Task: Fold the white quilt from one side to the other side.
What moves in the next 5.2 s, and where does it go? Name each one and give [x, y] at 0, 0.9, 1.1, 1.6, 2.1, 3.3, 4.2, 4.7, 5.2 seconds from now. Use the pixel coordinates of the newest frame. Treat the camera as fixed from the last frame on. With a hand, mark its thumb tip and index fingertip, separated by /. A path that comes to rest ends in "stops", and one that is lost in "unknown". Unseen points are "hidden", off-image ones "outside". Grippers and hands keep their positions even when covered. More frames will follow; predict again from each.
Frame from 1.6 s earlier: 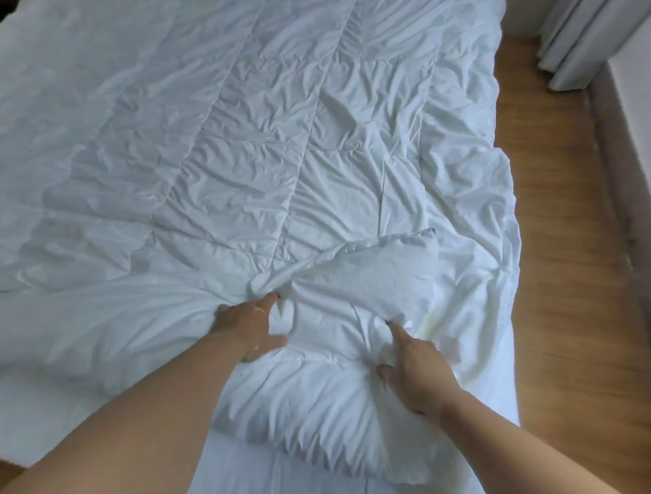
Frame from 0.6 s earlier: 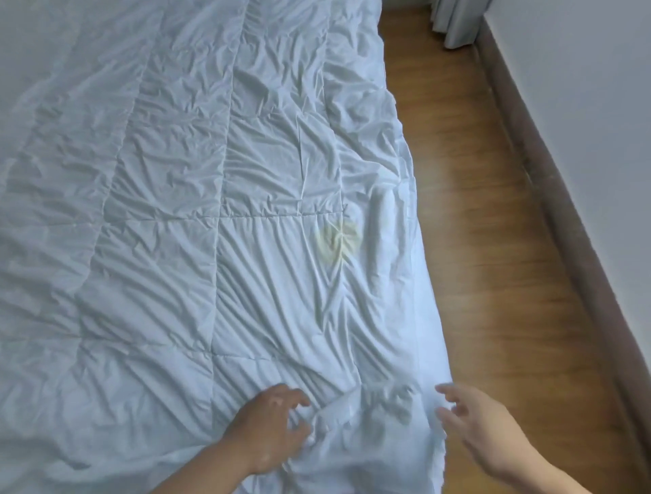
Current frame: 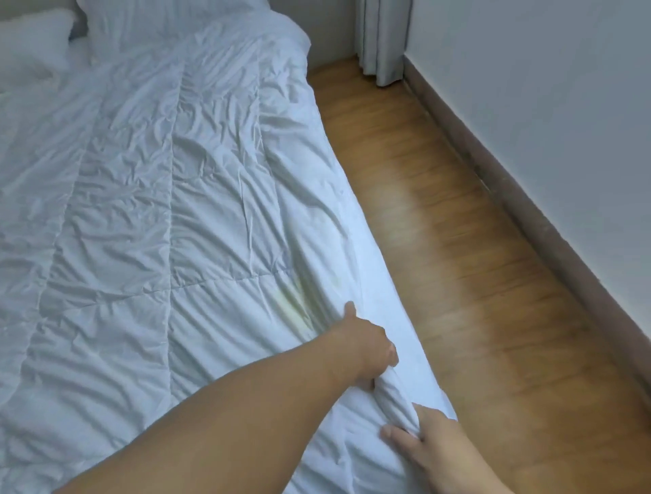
white quilt: [163, 234] [217, 269] [181, 288] [98, 331] [149, 347] [159, 403] hidden hidden hidden
left hand: [368, 364]/[383, 355] [427, 340]/[444, 319] [405, 408]/[406, 346] outside/[223, 486] outside outside unknown
right hand: [373, 426]/[386, 421] [470, 399]/[500, 417] [458, 415]/[470, 407] [367, 437]/[374, 383] outside/[443, 442] outside outside unknown

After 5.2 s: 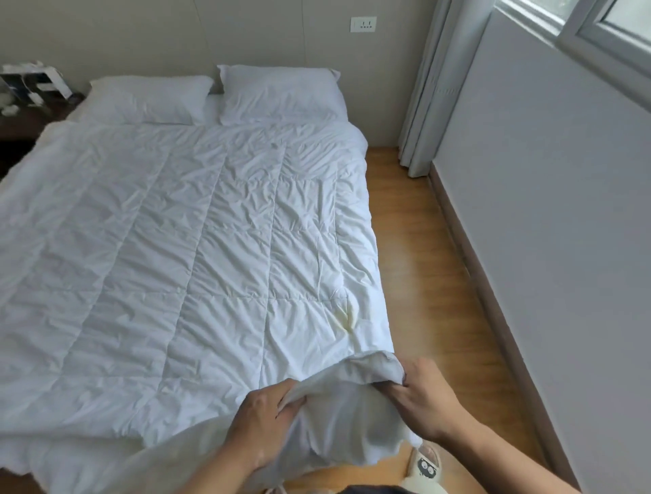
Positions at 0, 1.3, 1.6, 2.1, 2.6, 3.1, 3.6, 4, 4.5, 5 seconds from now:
white quilt: [183, 275] [315, 105] [311, 85] [308, 58] [310, 68] [339, 125] [328, 123] [302, 158] [288, 153] [288, 167]
left hand: [303, 399]/[308, 406] [361, 161]/[364, 156] [352, 125]/[347, 123] [345, 87]/[344, 84] [346, 86]/[343, 82] [353, 119]/[350, 120] [329, 123]/[319, 122] [287, 153]/[275, 143] [262, 110]/[259, 111] [265, 114]/[264, 118]
right hand: [375, 375]/[378, 395] [406, 145]/[412, 140] [390, 113]/[390, 111] [376, 80]/[376, 83] [371, 86]/[373, 83] [370, 125]/[373, 132] [347, 116]/[337, 112] [310, 135]/[305, 134] [303, 117]/[308, 121] [318, 116]/[321, 121]

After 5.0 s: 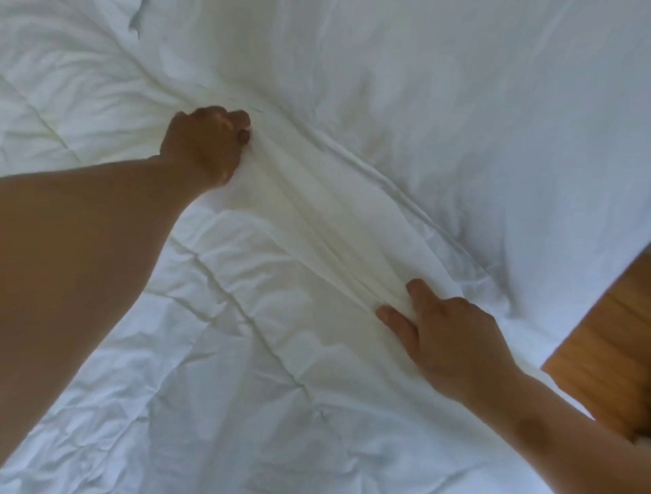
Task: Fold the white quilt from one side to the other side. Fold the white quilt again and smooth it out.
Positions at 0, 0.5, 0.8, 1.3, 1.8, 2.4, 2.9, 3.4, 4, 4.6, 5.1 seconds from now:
white quilt: [234, 326] [250, 312] [278, 303] [187, 359] [187, 359] [119, 460] [91, 460] [74, 348] [82, 362] [133, 451] [235, 151]
left hand: [236, 129]/[238, 131] [461, 353]/[442, 315] [530, 407]/[477, 366] [469, 402]/[463, 353] outside outside outside outside outside outside outside
right hand: [383, 313]/[408, 299] [495, 395]/[508, 375] [551, 425]/[553, 429] [536, 413]/[535, 372] outside outside outside outside outside outside outside

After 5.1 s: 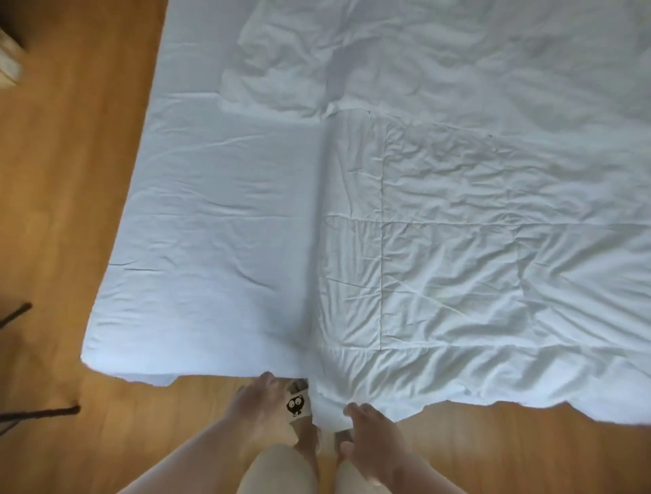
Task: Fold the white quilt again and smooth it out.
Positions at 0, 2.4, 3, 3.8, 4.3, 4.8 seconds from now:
left hand: [290, 400]/[281, 382] outside outside outside outside outside
right hand: [346, 435]/[344, 410] outside outside outside outside outside

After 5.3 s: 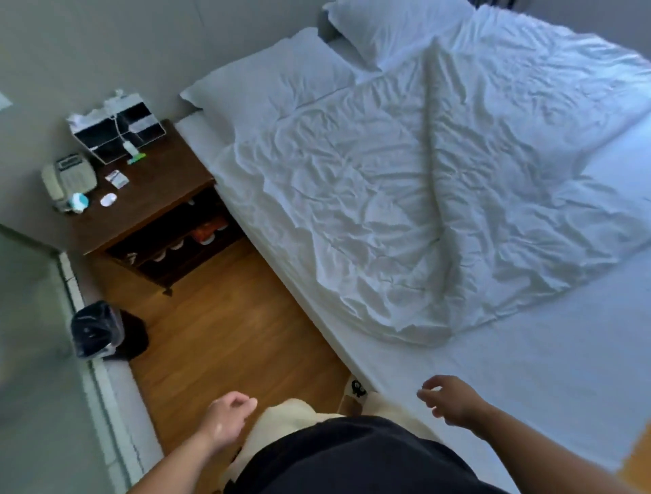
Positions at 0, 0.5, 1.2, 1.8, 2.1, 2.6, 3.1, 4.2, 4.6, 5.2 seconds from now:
white quilt: [448, 168] [448, 168] [454, 201] [472, 175] [443, 138] [383, 160] [371, 156] [357, 126] [322, 136] [318, 160]
left hand: [253, 404]/[252, 413] [340, 262]/[333, 264] [475, 250]/[485, 239] [490, 231]/[482, 229] [445, 224]/[465, 213] [288, 185]/[304, 192] [344, 219]/[354, 214] [247, 135]/[250, 134] [238, 150]/[239, 149] [238, 161]/[238, 153]
right hand: [421, 394]/[425, 397] [454, 350]/[457, 359] [498, 294]/[514, 314] [486, 250]/[490, 249] [404, 207]/[404, 203] [295, 198]/[299, 202] [378, 229]/[398, 243] [230, 136]/[242, 138] [242, 158]/[260, 156] [261, 206]/[289, 202]

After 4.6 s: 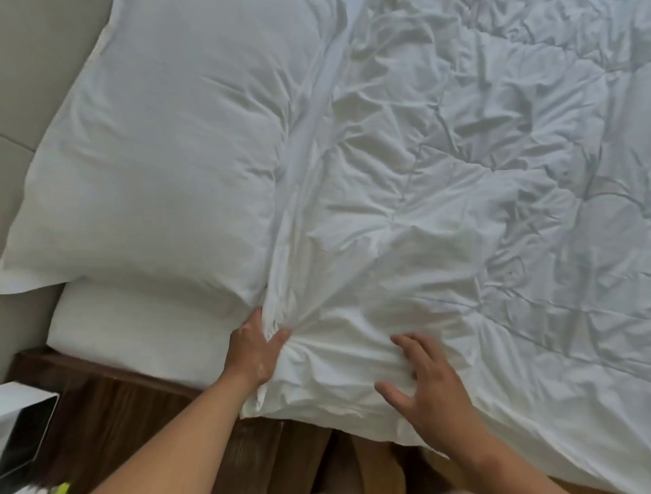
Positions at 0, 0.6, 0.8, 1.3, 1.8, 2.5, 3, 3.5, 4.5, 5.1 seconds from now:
white quilt: [478, 204] [506, 268] [502, 293] [552, 316] [591, 332] [633, 263] [603, 315] [553, 282] [534, 128] [534, 128]
left hand: [287, 327]/[273, 315] [307, 348]/[275, 321] [283, 361]/[248, 329] [402, 413]/[408, 401] outside/[615, 450] outside outside outside outside [388, 145]/[351, 122]
right hand: [376, 385]/[389, 338] [454, 420]/[475, 362] [514, 432]/[519, 384] [615, 479]/[584, 450] outside outside outside outside outside [493, 218]/[504, 172]

